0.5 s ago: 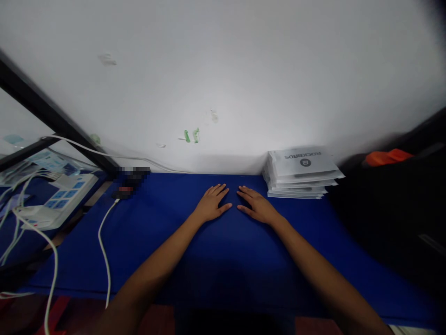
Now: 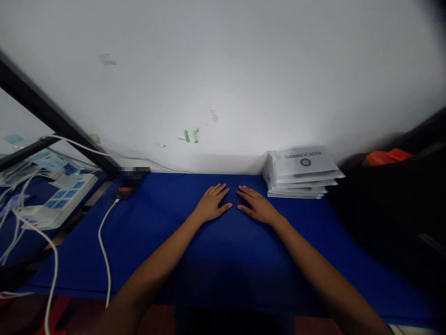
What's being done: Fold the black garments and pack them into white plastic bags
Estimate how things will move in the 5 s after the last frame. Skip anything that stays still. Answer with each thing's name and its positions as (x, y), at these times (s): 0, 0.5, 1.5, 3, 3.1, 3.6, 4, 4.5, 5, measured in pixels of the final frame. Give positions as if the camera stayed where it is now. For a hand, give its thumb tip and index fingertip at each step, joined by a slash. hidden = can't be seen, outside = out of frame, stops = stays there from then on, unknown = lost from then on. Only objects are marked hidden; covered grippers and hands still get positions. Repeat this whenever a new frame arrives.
white ROCKBROS plastic bag: (305, 162) (305, 162) (305, 162) (224, 219) (226, 219) (228, 244) (232, 253) (205, 215) (216, 228)
right hand: (238, 207)/(235, 192) (238, 207)/(236, 192) (238, 207)/(236, 193) (235, 258)/(239, 267) (238, 258)/(243, 265) (238, 202)/(240, 211) (233, 206)/(239, 217) (225, 220)/(230, 231) (226, 218)/(224, 213)

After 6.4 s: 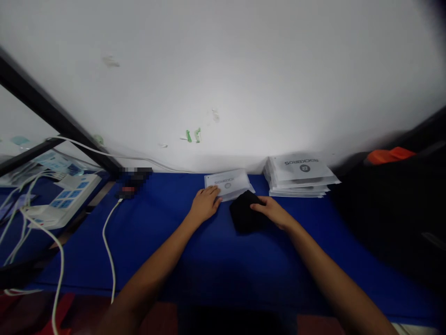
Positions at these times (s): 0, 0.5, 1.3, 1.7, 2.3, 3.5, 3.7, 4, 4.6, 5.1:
white ROCKBROS plastic bag: (305, 168) (305, 168) (305, 168) (305, 168) (305, 168) (297, 183) (281, 205) (252, 248) (255, 268) (228, 229)
black garment: (246, 213) (237, 220) (229, 220) (235, 220) (238, 214) (241, 259) stops
left hand: (221, 198)/(222, 191) (229, 197)/(231, 186) (206, 190)/(193, 202) (218, 226)/(221, 213) (222, 213)/(219, 206) (233, 247)/(236, 223) (229, 204)/(228, 204) (230, 203)/(232, 207) (243, 218)/(235, 224) (216, 192)/(211, 200)
right hand: (248, 206)/(247, 206) (247, 209)/(255, 215) (277, 217)/(264, 211) (269, 213)/(266, 214) (262, 214)/(260, 209) (309, 189)/(314, 201) unknown

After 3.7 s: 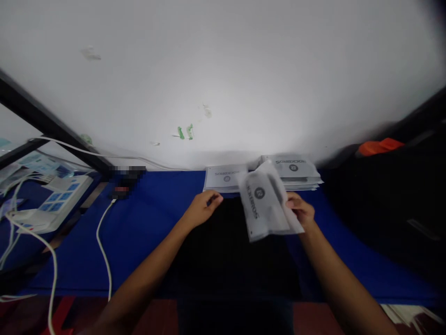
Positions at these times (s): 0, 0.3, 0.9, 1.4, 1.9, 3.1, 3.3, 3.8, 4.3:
white ROCKBROS plastic bag: (275, 199) (246, 242) (249, 261) (222, 225) (232, 236) (221, 223) (222, 221) (238, 182) (232, 176)
left hand: (224, 200)/(223, 200) (225, 199)/(227, 203) (238, 214)/(230, 219) (210, 189)/(205, 197) (222, 197)/(217, 205) (212, 186)/(210, 192) (213, 186)/(207, 181) (216, 187)/(209, 177) (219, 176)/(214, 164)

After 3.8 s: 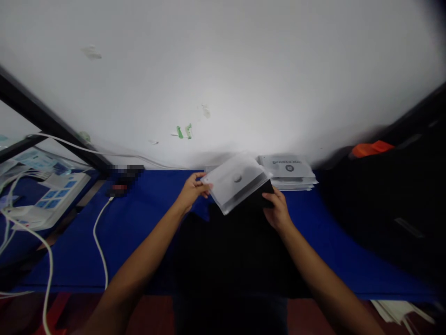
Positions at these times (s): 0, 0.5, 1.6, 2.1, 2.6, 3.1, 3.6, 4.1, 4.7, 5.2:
white ROCKBROS plastic bag: (236, 181) (230, 175) (223, 179) stops
white ROCKBROS plastic bag: (289, 168) (289, 168) (289, 168) (289, 168) (289, 168) (289, 168) (289, 168) (289, 168) (289, 169) (267, 207)
black garment: (254, 202) (249, 205) (233, 212) (242, 215) (227, 231) (230, 233) (231, 231) (229, 230) (231, 234) (231, 234)
left hand: (214, 186)/(207, 176) (217, 176)/(213, 164) (224, 213)/(220, 195) (228, 227)/(226, 217) (176, 221)/(173, 213) (205, 221)/(208, 219) (210, 217)/(211, 211) (205, 224)/(207, 227) (211, 244)/(210, 217) (213, 223)/(211, 205)
right hand: (260, 194)/(259, 187) (254, 199)/(252, 197) (247, 204)/(246, 198) (264, 206)/(261, 204) (268, 212)/(271, 217) (262, 213)/(255, 211) (255, 203)/(252, 200) (253, 225)/(255, 224) (280, 180)/(279, 183) (282, 206)/(278, 209)

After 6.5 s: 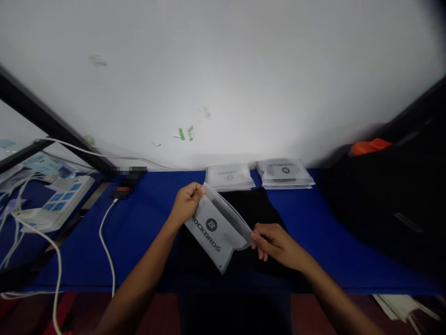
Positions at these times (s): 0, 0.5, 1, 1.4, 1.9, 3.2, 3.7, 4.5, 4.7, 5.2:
white ROCKBROS plastic bag: (217, 229) (235, 244) (231, 213) (241, 213) (231, 173) stops
black garment: hidden hidden (271, 202) (275, 224) (252, 224) (238, 234) (238, 236) (239, 233) (237, 240) (237, 240)
left hand: (206, 188)/(203, 197) (223, 198)/(219, 197) (214, 193)/(208, 192) (232, 203)/(234, 202) (212, 168)/(206, 166) (191, 223)/(199, 214) (210, 208)/(214, 208) (213, 223)/(214, 223) (216, 253)/(213, 251) (226, 252)/(231, 228)
right hand: (252, 233)/(253, 244) (236, 240)/(232, 229) (271, 198)/(269, 194) (263, 208)/(261, 201) (257, 218)/(254, 209) (276, 220)/(272, 205) (274, 214)/(267, 210) (265, 223)/(265, 225) (273, 231)/(275, 234) (282, 180)/(284, 184)

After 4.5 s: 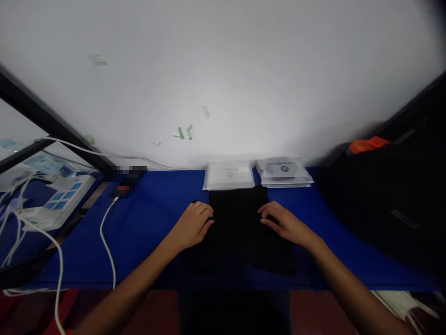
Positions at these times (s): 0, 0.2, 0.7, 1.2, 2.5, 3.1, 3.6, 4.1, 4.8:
white ROCKBROS plastic bag: (284, 168) (284, 168) (284, 169) (278, 221) (228, 223) (233, 244) (228, 238) (226, 234) (227, 185)
left hand: (212, 221)/(213, 221) (215, 250)/(212, 248) (225, 249)/(230, 226) (222, 209)/(225, 199) (216, 186)/(214, 195) (219, 194)/(214, 206) (216, 196)/(215, 204) (217, 193)/(217, 202) (204, 191)/(197, 181)
right hand: (263, 221)/(263, 223) (271, 229)/(273, 231) (281, 179)/(282, 182) (297, 215)/(301, 222) (255, 233)/(266, 243) (246, 218)/(239, 211) (246, 218)/(242, 214) (233, 229)/(228, 213) (248, 193)/(247, 189)

